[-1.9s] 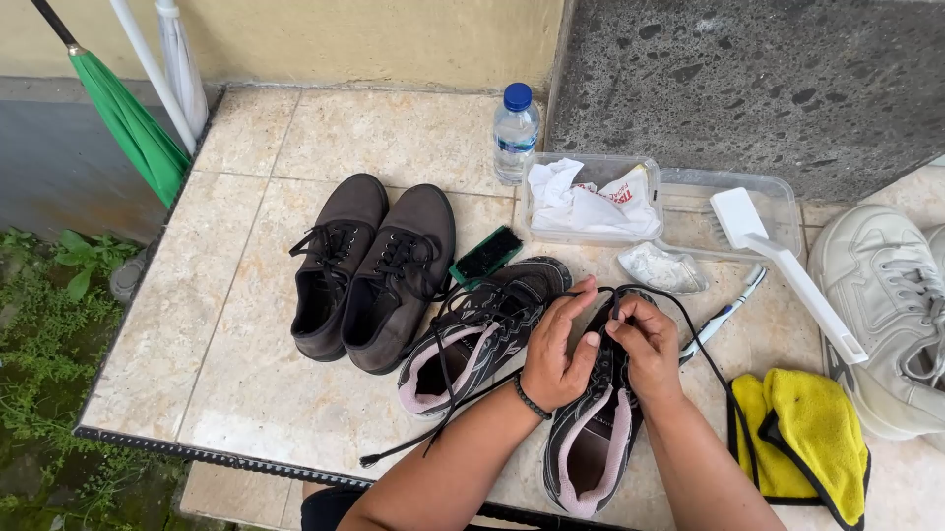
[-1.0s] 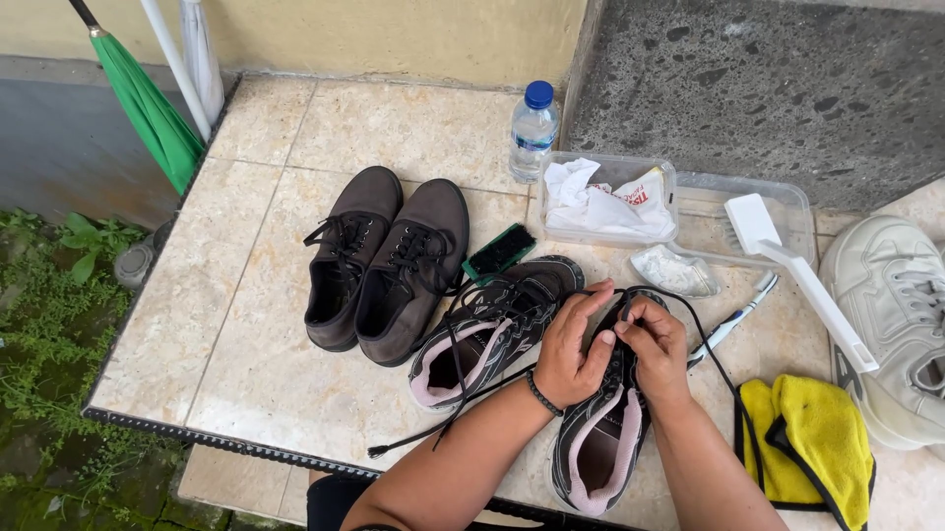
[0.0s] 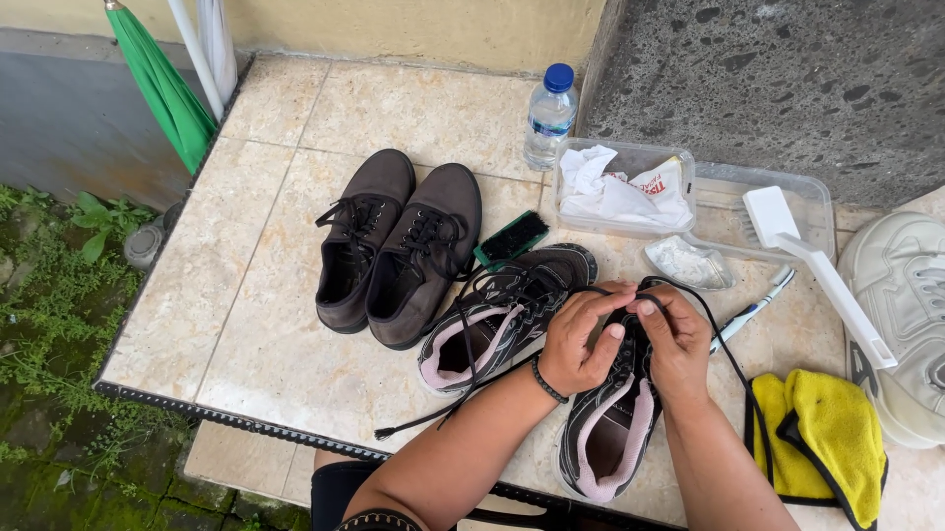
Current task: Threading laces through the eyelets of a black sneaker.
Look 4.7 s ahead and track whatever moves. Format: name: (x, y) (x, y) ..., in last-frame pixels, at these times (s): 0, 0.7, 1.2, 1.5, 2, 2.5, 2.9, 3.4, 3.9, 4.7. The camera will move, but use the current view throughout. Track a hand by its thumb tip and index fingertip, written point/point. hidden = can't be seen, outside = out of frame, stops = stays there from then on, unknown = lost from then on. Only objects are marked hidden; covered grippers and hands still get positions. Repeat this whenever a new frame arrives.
black sneaker with pink lining: (613, 398) (619, 397) (621, 393) (620, 395) (623, 389) (625, 391) (624, 384) (628, 381) (627, 385) (625, 359)
black shoelace: (664, 283) (618, 304) (631, 293) (611, 303) (625, 298) (633, 288) (620, 293) (632, 282) (615, 291) (613, 260)
left hand: (621, 324)/(633, 293) (634, 328)/(652, 302) (607, 314)/(627, 301) (625, 314)/(645, 303) (614, 314)/(633, 302) (617, 313)/(639, 303) (572, 315)/(592, 306) (601, 299)/(619, 295) (643, 365)/(613, 299) (613, 309)/(612, 277)
right hand: (642, 301)/(631, 308) (636, 306)/(638, 285) (658, 289)/(650, 293) (628, 302)/(634, 291) (650, 299)/(650, 286) (646, 291)/(642, 294) (654, 287)/(652, 288) (685, 296)/(687, 288) (663, 299)/(667, 289) (639, 299)/(660, 272)

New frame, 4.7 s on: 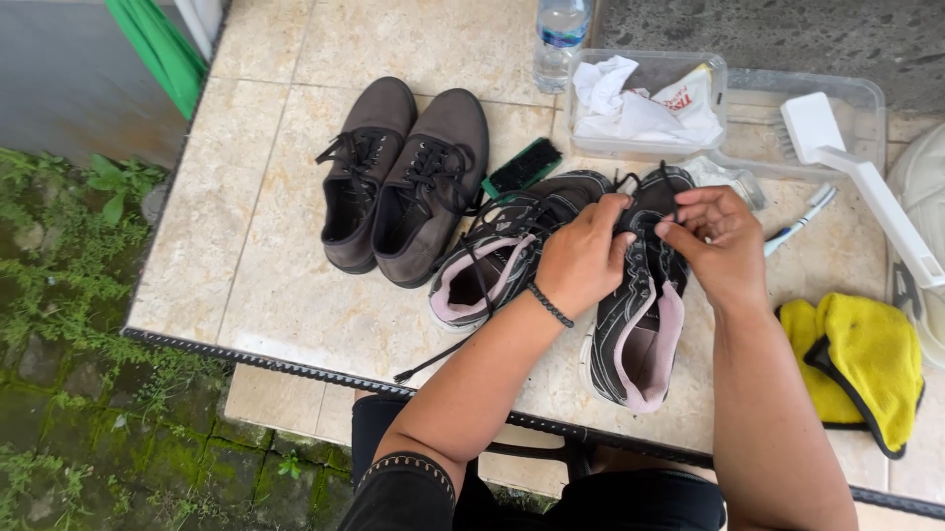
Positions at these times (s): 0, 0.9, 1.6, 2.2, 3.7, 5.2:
black sneaker with pink lining: (641, 289) (650, 293) (655, 301) (637, 271) (629, 240) (627, 268)
black shoelace: (629, 184) (636, 192) (720, 239) (696, 236) (751, 264) (367, 343)
left hand: (629, 237)/(628, 202) (631, 231)/(640, 199) (633, 241)/(649, 220) (600, 214)/(611, 195) (567, 217)/(569, 183) (294, 369)/(244, 361)
right hand: (657, 226)/(681, 196) (678, 208)/(700, 198) (769, 218)/(802, 204) (718, 223)/(729, 204) (669, 210)/(675, 178) (638, 244)/(647, 230)

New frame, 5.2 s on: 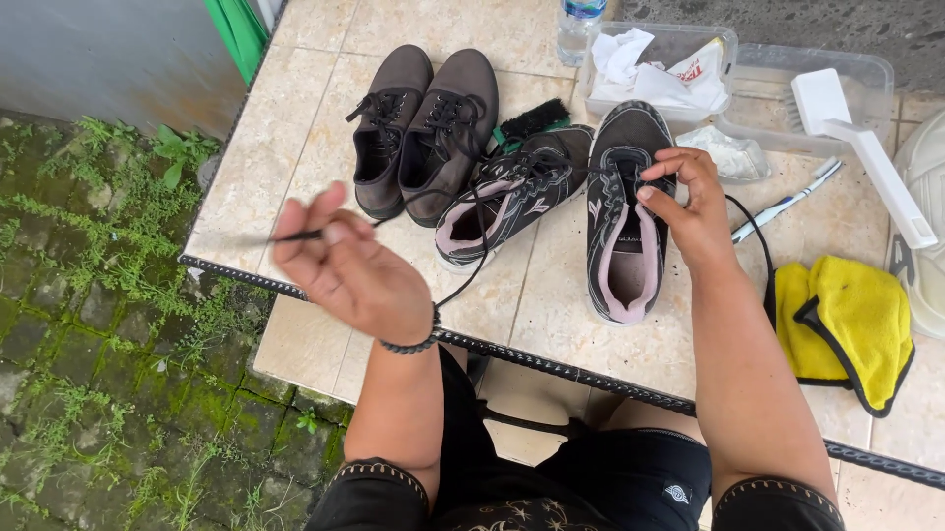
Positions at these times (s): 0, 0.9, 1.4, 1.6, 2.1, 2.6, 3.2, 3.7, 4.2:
black shoelace: (387, 218) (620, 165) (619, 174) (633, 174) (637, 174) (637, 177) (635, 188) stops
left hand: (327, 230)/(290, 212) (603, 164)/(616, 160) (603, 175)/(614, 174) (603, 175)/(606, 184) (623, 183)/(630, 166) (620, 180)/(625, 176) (619, 192)/(620, 194) stops
right hand: (639, 187)/(648, 175) (643, 178)/(658, 180) (615, 222)/(638, 172) (646, 211)/(657, 170) (670, 212)/(676, 178) (668, 207)/(680, 179) (664, 204)/(677, 182) (660, 203)/(672, 180) (650, 191)/(659, 171)

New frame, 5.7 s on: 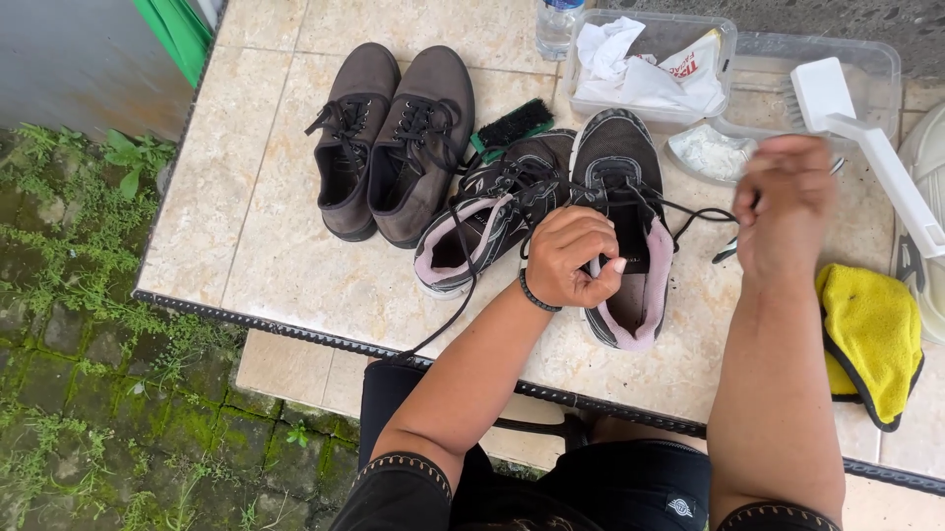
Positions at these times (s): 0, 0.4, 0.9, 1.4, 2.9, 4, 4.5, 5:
black shoelace: (697, 214) (639, 200) (702, 204) (658, 205) (697, 196) (706, 215) (694, 220) (687, 191)
left hand: (620, 256)/(612, 257) (616, 255)/(611, 254) (618, 254)/(606, 254) (617, 254)/(606, 254) (628, 247)/(595, 173) (619, 255)/(601, 170) (611, 245)/(573, 174) (613, 230)/(580, 183)
right hand: (755, 184)/(771, 153) (644, 207)/(639, 195) (778, 156)/(785, 150) (663, 206)/(655, 204) (648, 204)/(649, 200) (704, 183)/(708, 223) (694, 185)/(685, 228) (639, 202)/(661, 188)

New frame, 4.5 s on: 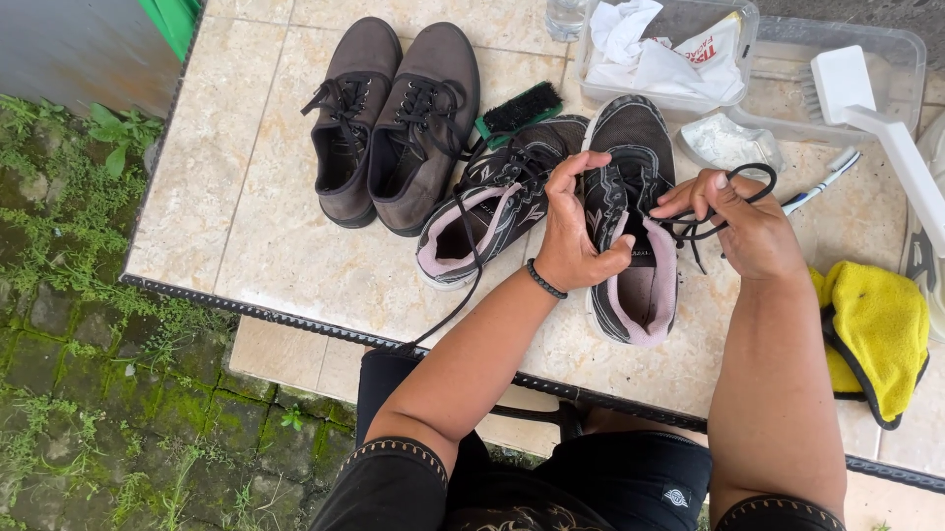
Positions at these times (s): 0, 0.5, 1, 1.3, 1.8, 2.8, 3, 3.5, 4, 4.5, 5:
black shoelace: (712, 211) (703, 180) (695, 184) (703, 197) (703, 199) (708, 211) (704, 211) (683, 214) (709, 228) (724, 201) (687, 214)
left hand: (624, 235)/(588, 159) (627, 219)/(594, 170) (633, 233)/(602, 154) (642, 248)/(593, 149) (642, 246)/(600, 153) (645, 246)/(602, 155) (644, 245)/(603, 156) (635, 221)/(649, 200) (616, 202)/(626, 198) (609, 197)/(625, 187) (595, 193)/(607, 186)
right hand: (714, 174)/(701, 219) (652, 190)/(676, 176) (668, 189)/(673, 187) (678, 195)/(681, 195) (691, 193)/(688, 200) (663, 220)/(670, 204) (659, 219)/(665, 205) (650, 228)/(642, 213) (925, 184)/(753, 200) (821, 197)/(789, 226) (716, 233)/(712, 234)

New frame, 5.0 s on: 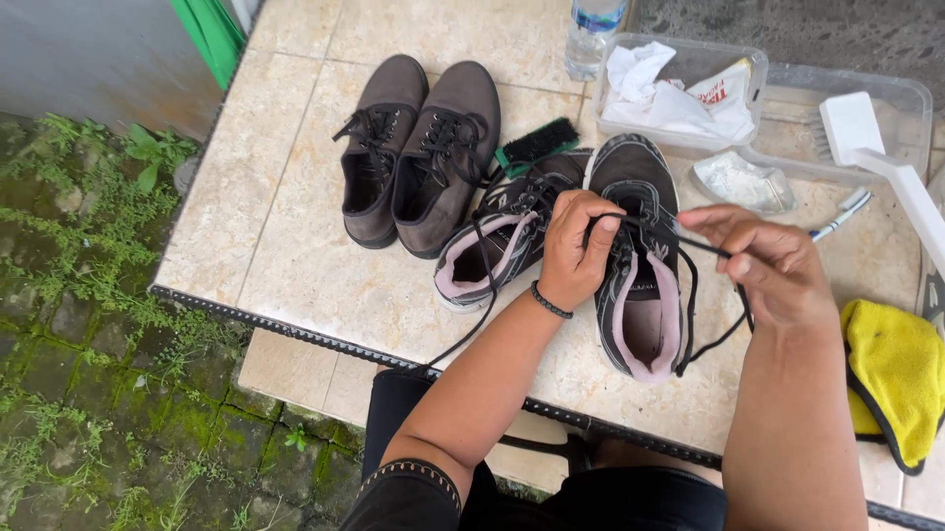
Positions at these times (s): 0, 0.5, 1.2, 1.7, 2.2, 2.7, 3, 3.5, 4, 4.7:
black sneaker with pink lining: (638, 257) (619, 256) (630, 262) (631, 269) (631, 269) (631, 269) (631, 269) (631, 269) (631, 257) (624, 256)
black shoelace: (698, 245) (646, 226) (685, 316) (697, 230) (685, 197) (716, 186) (724, 160) (722, 175) (713, 204) (695, 219)
left hand: (609, 223)/(620, 216) (592, 206)/(604, 197) (534, 249)/(544, 203) (580, 248)/(568, 183) (625, 199)/(656, 184) (703, 277)/(712, 228) (618, 210)/(631, 204) (646, 216)/(641, 182) (637, 275)/(604, 232) (580, 254)/(590, 234)
right hand: (727, 264)/(723, 265) (670, 250)/(673, 259) (645, 217)/(653, 225) (678, 198)/(682, 206) (692, 228)/(700, 236) (709, 195)/(728, 189) (784, 153)/(806, 151) (704, 185)/(698, 184) (663, 208)/(681, 202) (621, 239)/(642, 234)

